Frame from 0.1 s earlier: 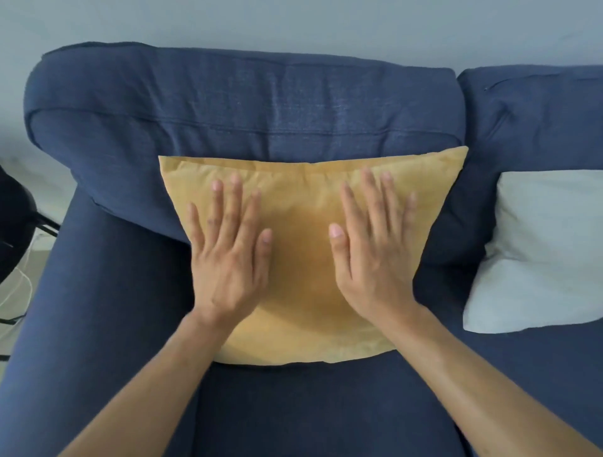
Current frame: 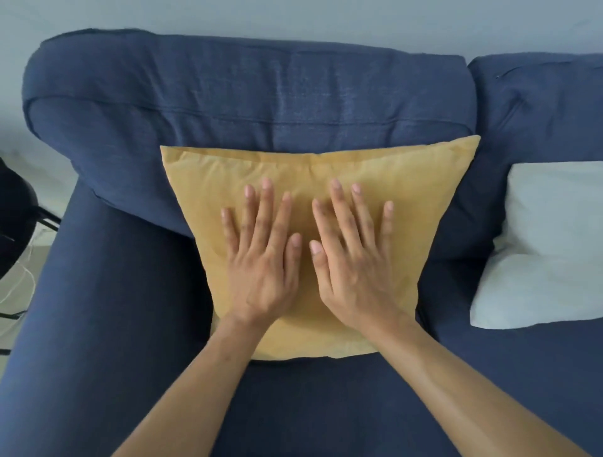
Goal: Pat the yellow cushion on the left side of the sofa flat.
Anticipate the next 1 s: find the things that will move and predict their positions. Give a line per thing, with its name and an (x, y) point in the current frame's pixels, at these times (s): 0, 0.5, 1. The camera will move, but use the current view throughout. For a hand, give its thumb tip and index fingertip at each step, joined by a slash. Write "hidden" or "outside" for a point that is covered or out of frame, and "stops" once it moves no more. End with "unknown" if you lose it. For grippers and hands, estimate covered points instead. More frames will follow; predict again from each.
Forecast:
left hand: (290, 230)/(277, 192) (211, 242)/(183, 211) (228, 293)/(200, 278)
right hand: (319, 236)/(328, 193) (381, 234)/(411, 198) (365, 280)/(388, 242)

